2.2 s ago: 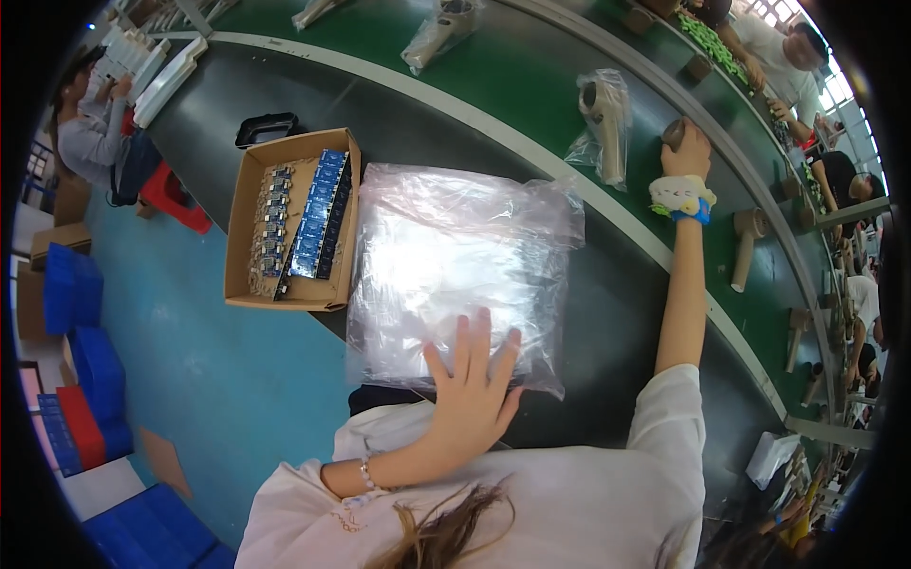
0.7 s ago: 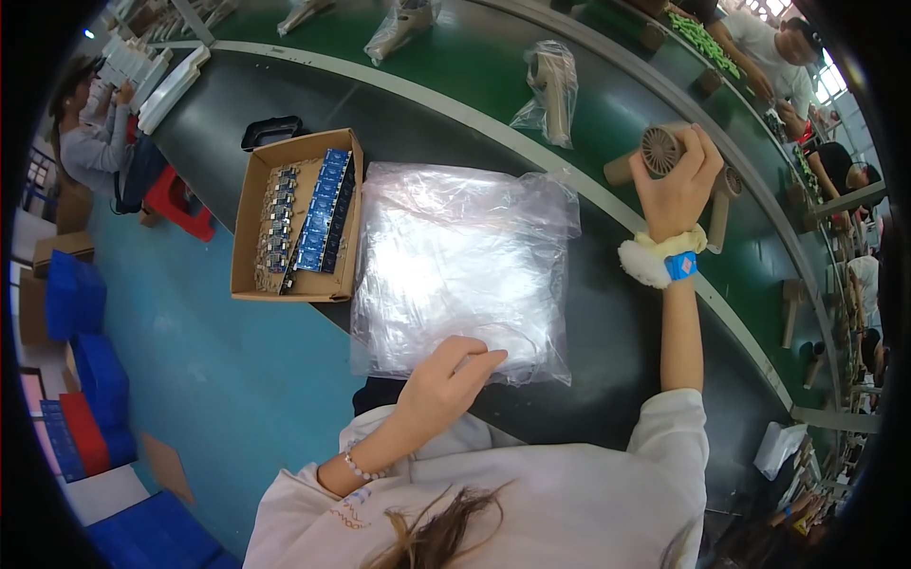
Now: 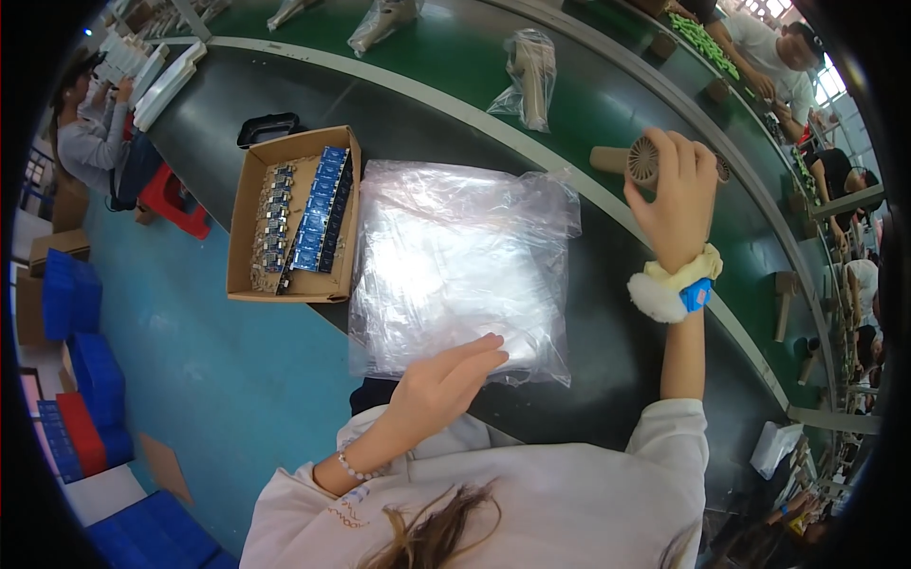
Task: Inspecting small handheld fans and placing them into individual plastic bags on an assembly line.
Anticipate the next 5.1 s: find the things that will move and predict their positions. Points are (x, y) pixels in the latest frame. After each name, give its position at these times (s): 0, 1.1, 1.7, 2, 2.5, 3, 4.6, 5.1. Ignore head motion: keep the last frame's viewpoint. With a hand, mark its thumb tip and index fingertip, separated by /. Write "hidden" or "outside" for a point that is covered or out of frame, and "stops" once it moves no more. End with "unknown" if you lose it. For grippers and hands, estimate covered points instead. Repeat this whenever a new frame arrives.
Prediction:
beige handheld fan: (636, 161) (604, 380) (593, 347) (595, 350) (583, 330) (555, 350) (517, 363) (652, 162)
clear plastic bag: hidden (472, 311) (475, 315) (489, 325) (508, 327) (494, 330) (512, 364) (645, 165)
left hand: (483, 367)/(494, 356) (493, 359)/(509, 330) (484, 351)/(499, 320) (494, 367)/(501, 336) (514, 389)/(521, 338) (526, 410)/(534, 335) (461, 483)/(435, 385) (501, 411)/(516, 393)
right hand: (641, 178)/(653, 132) (643, 427)/(617, 326) (602, 384)/(610, 303) (593, 394)/(606, 313) (572, 361)/(603, 290) (586, 373)/(575, 295) (546, 442)/(509, 379) (722, 130)/(689, 100)

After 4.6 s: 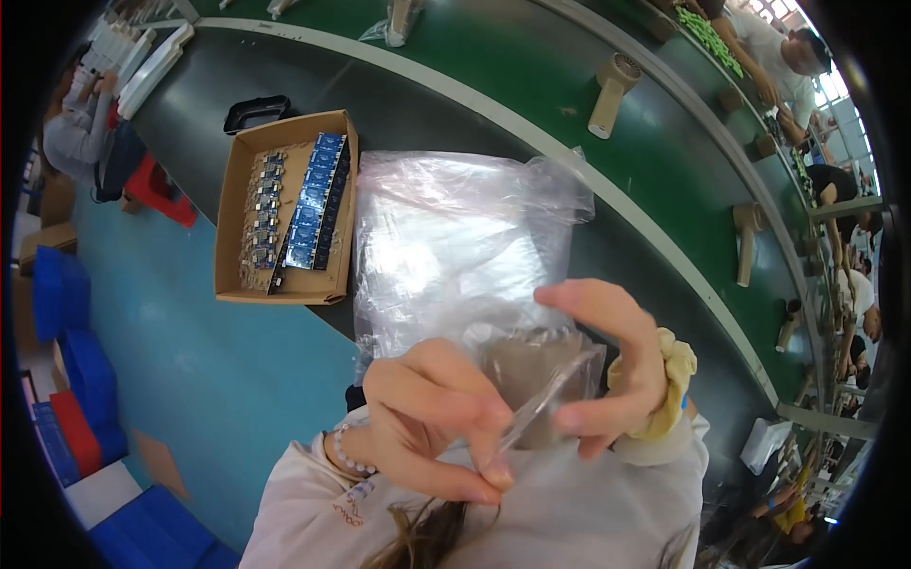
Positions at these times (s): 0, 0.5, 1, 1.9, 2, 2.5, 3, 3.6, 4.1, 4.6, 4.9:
beige handheld fan: (530, 370) (671, 165) (607, 140) (607, 140) (607, 140) (607, 140) (607, 140) (607, 140) (607, 140) hidden hidden
beige handheld fan: (613, 88) (613, 88) (613, 88) (562, 75) (557, 76) (574, 89) (589, 167) (621, 380) (598, 385) (601, 390) (595, 380)
clear plastic bag: (524, 370) (666, 168) (603, 144) (603, 144) (603, 144) (603, 144) (603, 144) (603, 144) (603, 144) hidden hidden
clear plastic bag: hidden hidden hidden (503, 367) (499, 364) (492, 352) (498, 348) (501, 353) (510, 365) (537, 362) (560, 353)
left hand: (487, 507)/(471, 423) (508, 414)/(524, 397) (504, 387)/(509, 354) (482, 408)/(490, 390) (483, 407)/(489, 392) (472, 393)/(471, 388) (487, 370)/(506, 358) (523, 398)/(537, 344) (549, 414)/(559, 351) (562, 435)/(590, 375) (557, 418)/(579, 361)
right hand: (566, 457)/(534, 399) (742, 138)/(707, 102) (626, 53)/(637, 38) (583, 9)/(593, 11) (582, 22)/(587, 19) (614, 94)/(588, 73) (667, 143)/(597, 116) (646, 415)/(622, 331) (627, 420)/(584, 330) (586, 456)/(608, 353) (559, 413)/(614, 353)

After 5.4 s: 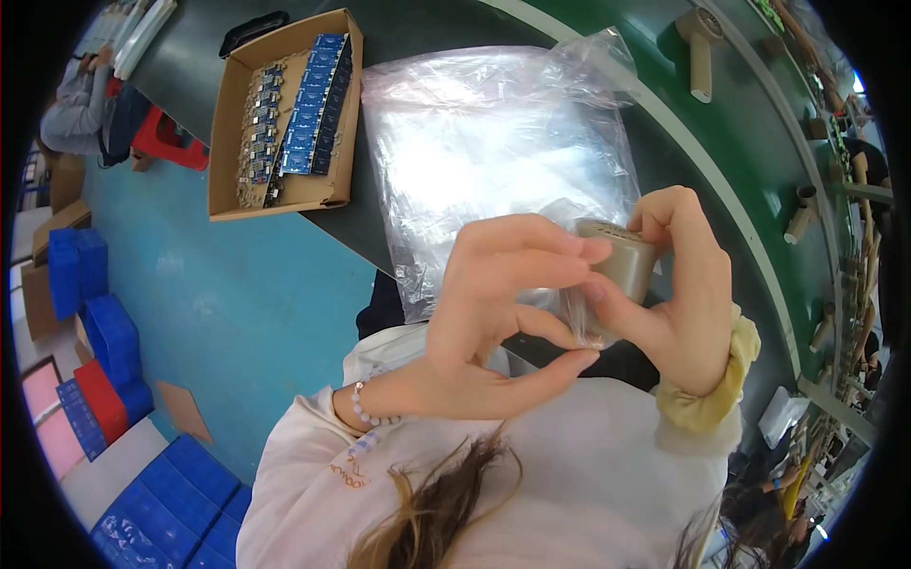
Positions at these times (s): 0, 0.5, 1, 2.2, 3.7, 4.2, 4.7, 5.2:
beige handheld fan: (609, 270) (558, 232) (504, 212) (751, 131) hidden outside stops
beige handheld fan: (699, 46) (699, 46) (699, 46) (699, 46) outside (595, 0) (627, 32) (744, 277)
clear plastic bag: (584, 270) (541, 235) (486, 237) (747, 131) hidden outside stops
clear plastic bag: hidden hidden hidden hidden hidden (511, 240) (512, 249) (536, 253)
left hand: (568, 355)/(587, 254) (545, 293)/(481, 176) (467, 194)/(479, 179) (546, 298)/(563, 283) (487, 291)/(518, 262) (485, 289)/(507, 264) (454, 283)/(464, 276) (509, 270)/(489, 245)
right hand: (593, 288)/(648, 237) (538, 247)/(606, 235) (504, 221)/(511, 180) (835, 135)/(790, 72) outside outside (698, 43)/(645, 12) (853, 353)/(775, 242)

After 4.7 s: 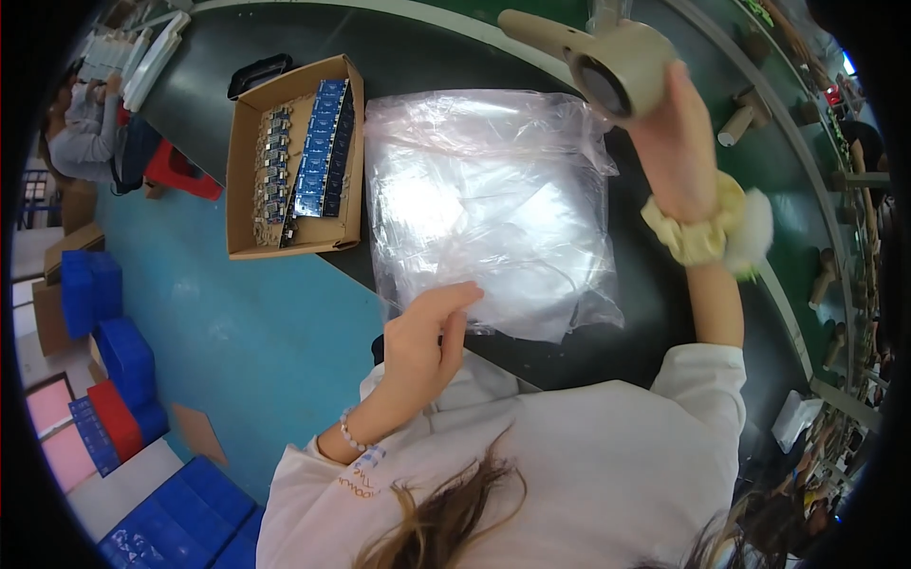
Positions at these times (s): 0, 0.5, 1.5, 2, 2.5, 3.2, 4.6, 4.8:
beige handheld fan: (605, 63) (701, 313) (684, 333) (702, 343) (629, 318) (622, 309) (606, 45) (666, 41)
clear plastic bag: (512, 277) (533, 285) (538, 279) (532, 283) (550, 296) (590, 300) (570, 48) (657, 48)
left hand: (459, 311)/(468, 305) (508, 298)/(488, 277) (526, 311)/(537, 293) (542, 316)/(559, 269) (567, 362)/(591, 270) (588, 372)/(622, 292) (526, 325)/(542, 302) (534, 346)/(556, 328)
right hand: (675, 63)/(623, 37) (834, 360)/(753, 258) (751, 359)/(713, 268) (834, 353)/(738, 262) (670, 326)/(635, 256) (590, 352)/(630, 249) (743, 64)/(721, 42) (727, 25)/(708, 17)

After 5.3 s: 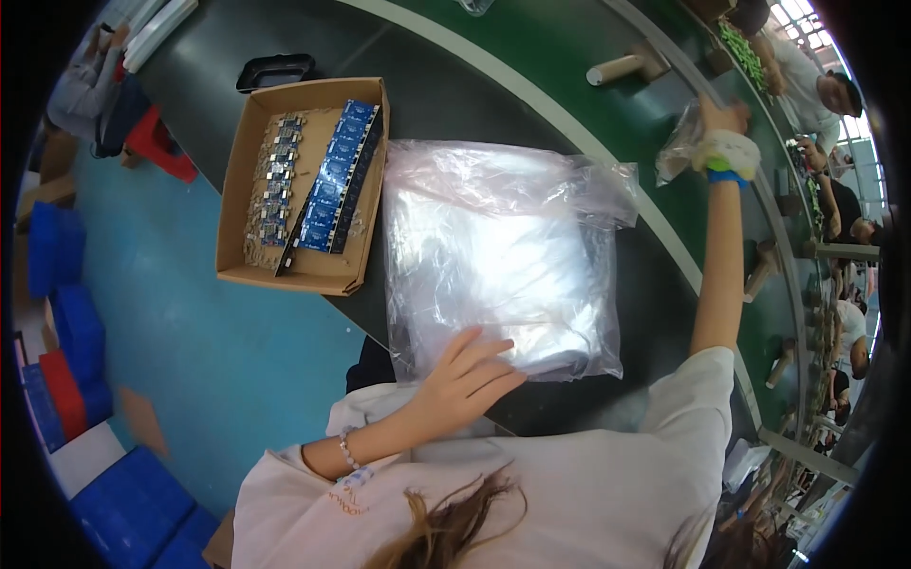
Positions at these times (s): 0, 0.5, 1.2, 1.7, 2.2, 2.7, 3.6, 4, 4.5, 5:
beige handheld fan: (629, 67) (629, 67) (624, 70) (685, 351) (672, 402) (637, 409) (624, 385) (684, 266) (696, 145) (696, 145)
clear plastic bag: hidden (537, 345) (540, 344) (539, 340) (560, 348) (590, 383) (630, 366) (686, 268) (693, 144) (693, 144)
left hand: (498, 389)/(519, 374) (489, 414)/(517, 396) (505, 386)/(516, 383) (517, 367)/(539, 353) (534, 362)/(562, 329) (576, 431)/(613, 378) (579, 423)/(635, 371) (566, 409)/(598, 413) (508, 385)/(536, 373) (513, 386)/(547, 360)
right hand: (702, 88)/(732, 96) (636, 47)/(636, 26) (634, 55)/(643, 44) (751, 388)/(694, 281) (691, 441)/(685, 340) (646, 448)/(647, 353) (587, 436)/(654, 323) (708, 296)/(710, 197) (706, 101)/(701, 108) (699, 128)/(720, 129)

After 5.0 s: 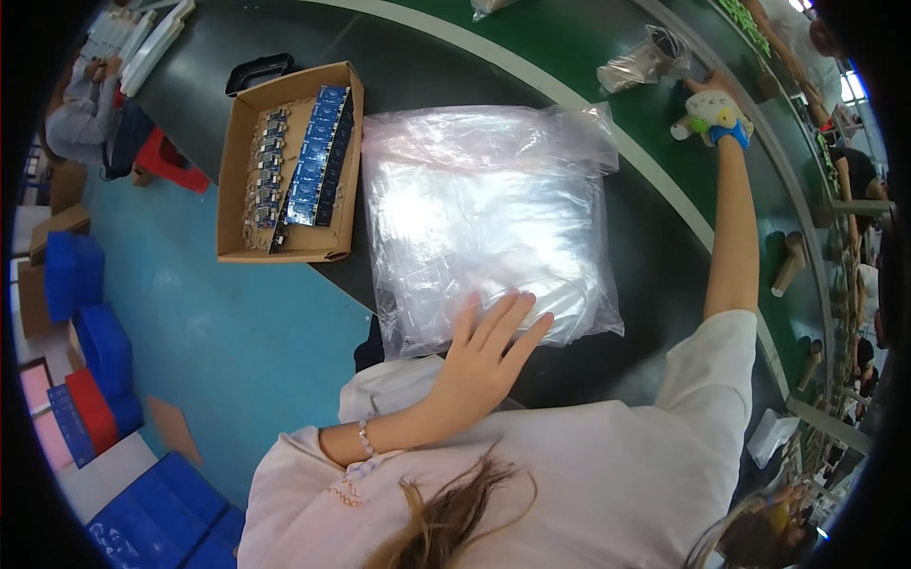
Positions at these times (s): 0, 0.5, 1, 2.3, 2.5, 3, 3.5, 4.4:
beige handheld fan: (689, 124) (709, 96) (658, 129) (716, 418) (681, 428) (682, 390) (607, 377) (612, 330)
clear plastic bag: hidden hidden hidden (524, 316) (532, 319) (541, 308) (552, 311) (566, 316)
left hand: (510, 351)/(540, 319) (528, 378)/(541, 344) (495, 364)/(515, 336) (520, 351)/(534, 337) (525, 353)/(546, 341) (544, 340)/(569, 284) (539, 320)/(547, 262) (561, 407)/(592, 335)
right hand: (685, 78)/(708, 78) (699, 70)/(736, 59) (644, 131)/(660, 89) (749, 443)/(772, 402) (699, 501)/(719, 406) (693, 489)/(728, 326) (605, 457)/(626, 342) (640, 384)/(656, 277)

